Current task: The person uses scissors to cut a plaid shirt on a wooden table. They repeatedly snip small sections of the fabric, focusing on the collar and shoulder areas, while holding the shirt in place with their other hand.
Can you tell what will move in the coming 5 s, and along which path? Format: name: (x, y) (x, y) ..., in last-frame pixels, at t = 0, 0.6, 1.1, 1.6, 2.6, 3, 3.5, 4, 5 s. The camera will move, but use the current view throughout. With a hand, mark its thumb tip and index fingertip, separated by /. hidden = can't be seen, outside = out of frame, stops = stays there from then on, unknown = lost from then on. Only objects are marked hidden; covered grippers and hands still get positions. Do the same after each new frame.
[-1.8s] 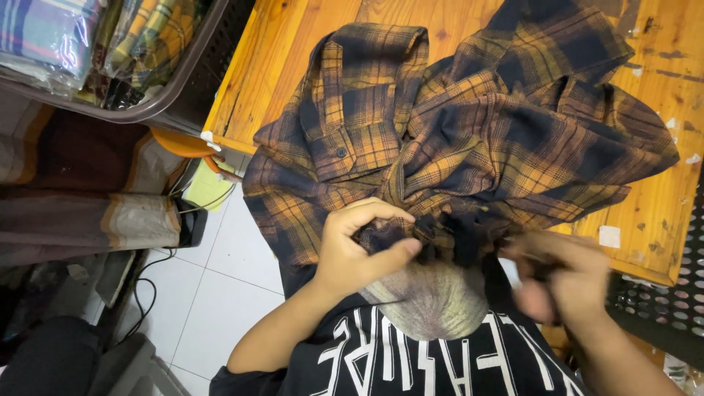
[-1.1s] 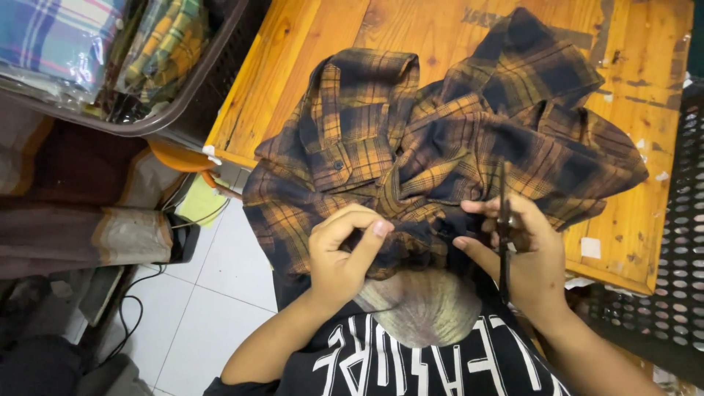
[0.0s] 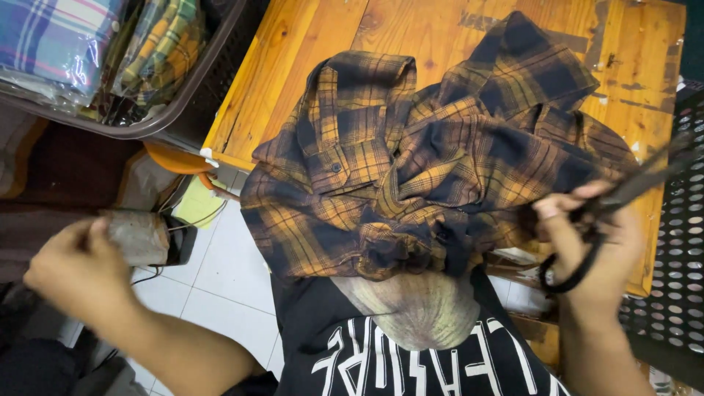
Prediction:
orange and navy plaid shirt: (436, 163) (436, 163) (439, 157) (438, 155) (437, 154) (423, 159) stops
black-handled scissors: (600, 207) (639, 209) (486, 211) (518, 205) (490, 204) (667, 251) (515, 224) (539, 216) (486, 213)
left hand: (113, 218)/(105, 209) (393, 274)/(374, 220) (413, 249)/(408, 246) (392, 291)/(392, 289) (386, 275)/(378, 256) (339, 274)/(349, 242) (383, 232)/(385, 224) (336, 233)/(344, 240) (339, 240)/(348, 238)
right hand: (546, 208)/(576, 195) (597, 199)/(616, 187) (457, 231)/(472, 198) (479, 220)/(492, 190) (471, 218)/(472, 201) (655, 184)/(647, 190) (445, 254)/(492, 216) (478, 232)/(520, 213) (437, 228)/(467, 211)

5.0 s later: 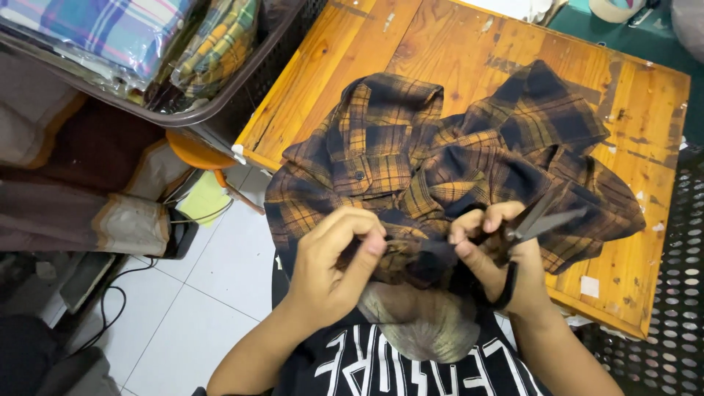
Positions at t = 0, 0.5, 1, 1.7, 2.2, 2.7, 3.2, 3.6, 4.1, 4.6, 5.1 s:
orange and navy plaid shirt: (449, 178) (444, 178) (446, 179) (442, 179) stops
black-handled scissors: (509, 236) (522, 234) (516, 242) (492, 242) (513, 222) (521, 240) (485, 239) (494, 202) (503, 195) (504, 224) (489, 226)
left hand: (381, 241)/(385, 242) (402, 246)/(400, 252) (376, 229)/(383, 251) (403, 232)/(386, 228) (430, 269)/(422, 249) (412, 247)/(420, 249) (424, 245)/(423, 242) (433, 261)/(426, 240) (430, 271)/(414, 226) (410, 227)/(421, 228) (400, 221)/(392, 219)
right hand: (461, 246)/(491, 233) (472, 241)/(504, 225) (464, 248)/(497, 233) (426, 259)/(467, 237) (455, 240)/(492, 224) (460, 255)/(500, 241) (436, 256)/(471, 234) (444, 242)/(474, 213) (446, 225)/(481, 198) (441, 255)/(481, 223) (429, 252)/(466, 221)

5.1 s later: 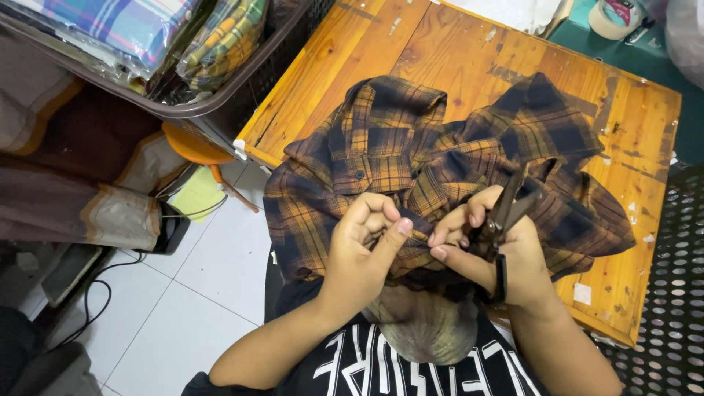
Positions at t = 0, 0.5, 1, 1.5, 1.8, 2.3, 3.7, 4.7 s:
black-handled scissors: (495, 229) (479, 196) (505, 212) (510, 209) (506, 209) (520, 223) (479, 279) (466, 276)
left hand: (406, 220)/(398, 218) (426, 249)/(416, 235) (397, 230)/(400, 238) (385, 224)/(390, 230) (417, 235)/(414, 230) (398, 218)/(409, 228) (403, 229)/(368, 249) (424, 234)/(426, 233)
right hand: (434, 253)/(472, 223) (424, 223)/(460, 202) (438, 247)/(478, 211) (451, 237)/(482, 211) (454, 234)/(477, 210) (455, 244)/(494, 217) (480, 310)/(476, 264) (460, 307)/(466, 263)

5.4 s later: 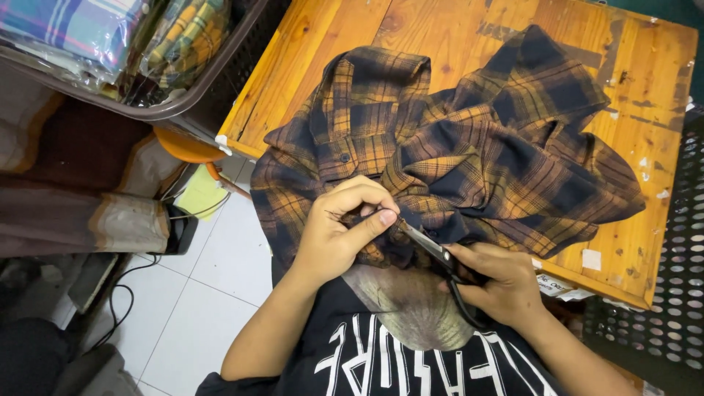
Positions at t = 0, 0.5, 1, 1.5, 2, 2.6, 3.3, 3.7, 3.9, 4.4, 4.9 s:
orange and navy plaid shirt: (440, 156) (443, 156) (441, 156) (441, 157) (428, 156) (424, 157) (422, 157) stops
black-handled scissors: (444, 256) (442, 256) (445, 257) (447, 256) (451, 257) (458, 256) (466, 253) (464, 249) (464, 247) (466, 244) (461, 241)
left hand: (395, 213)/(397, 214) (394, 214)/(394, 215) (394, 217)/(396, 218) (399, 250)/(397, 216) (398, 241)/(399, 224) (399, 242)/(404, 226) (400, 243)/(407, 232) stops
right hand: (440, 286)/(446, 245) (438, 285)/(444, 247) (441, 288)/(447, 246) (444, 286)/(449, 245) (448, 286)/(451, 247) (455, 288)/(456, 247) (467, 286)/(463, 243) (467, 282)/(458, 237) (470, 281)/(458, 236) (475, 278)/(461, 230) (472, 271)/(454, 228)

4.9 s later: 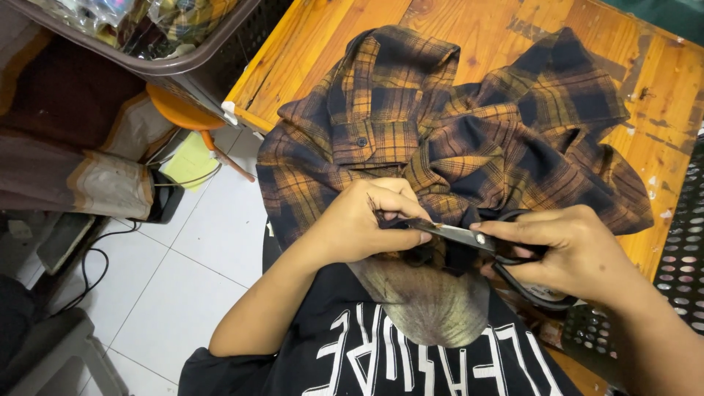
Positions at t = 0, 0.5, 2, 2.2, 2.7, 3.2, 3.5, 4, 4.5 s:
orange and navy plaid shirt: (455, 148) (455, 149) (444, 154) (442, 153) (439, 154) (443, 154) (453, 151) (472, 148) (471, 151)
black-handled scissors: (482, 240) (484, 237) (503, 233) (509, 239) (492, 261) (482, 254) (519, 260) (491, 212) (479, 214)
left hand: (427, 237)/(436, 228) (429, 238)/(436, 227) (426, 224)/(416, 225) (435, 216)/(439, 211) (428, 197)/(421, 221) (418, 180)/(408, 209) (408, 166)/(386, 205) (412, 169)/(402, 203) (413, 171)/(406, 206)
right hand: (490, 271)/(477, 226) (492, 277)/(479, 224) (508, 275)/(495, 221) (512, 282)/(500, 230) (502, 305)/(485, 254) (491, 301)/(478, 254) (517, 301)/(497, 259) (446, 234)/(473, 201) (439, 240)/(471, 197)

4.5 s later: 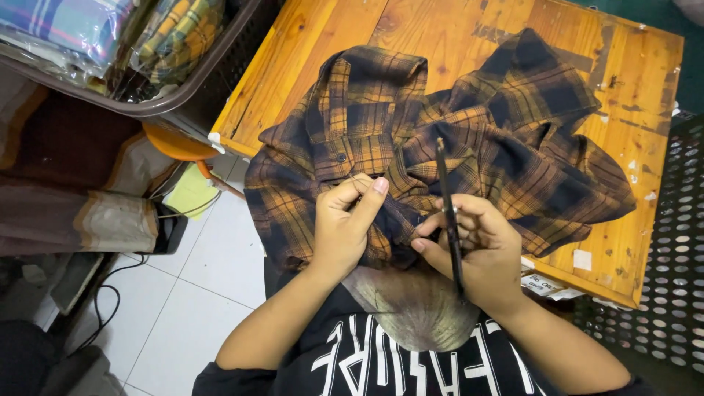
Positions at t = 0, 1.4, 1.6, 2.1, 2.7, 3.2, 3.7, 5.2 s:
orange and navy plaid shirt: (436, 156) (410, 159) (417, 159) (417, 157) (415, 156) (411, 160) (406, 160) (410, 156)
black-handled scissors: (451, 215) (516, 266) (504, 265) (485, 249) (465, 237) (463, 234) (467, 231) (469, 234)
left hand: (383, 180)/(381, 214) (402, 237)/(405, 221) (413, 232)/(408, 224) (416, 230)/(413, 224) (418, 235)/(415, 227) (417, 233)/(410, 228) (386, 209)/(374, 221) (390, 220)/(403, 204)
right hand: (417, 243)/(442, 199) (511, 317)/(497, 246) (499, 315)/(486, 245) (484, 293)/(470, 235) (467, 275)/(450, 227) (471, 270)/(450, 227) (478, 268)/(456, 225) (481, 262)/(455, 234)

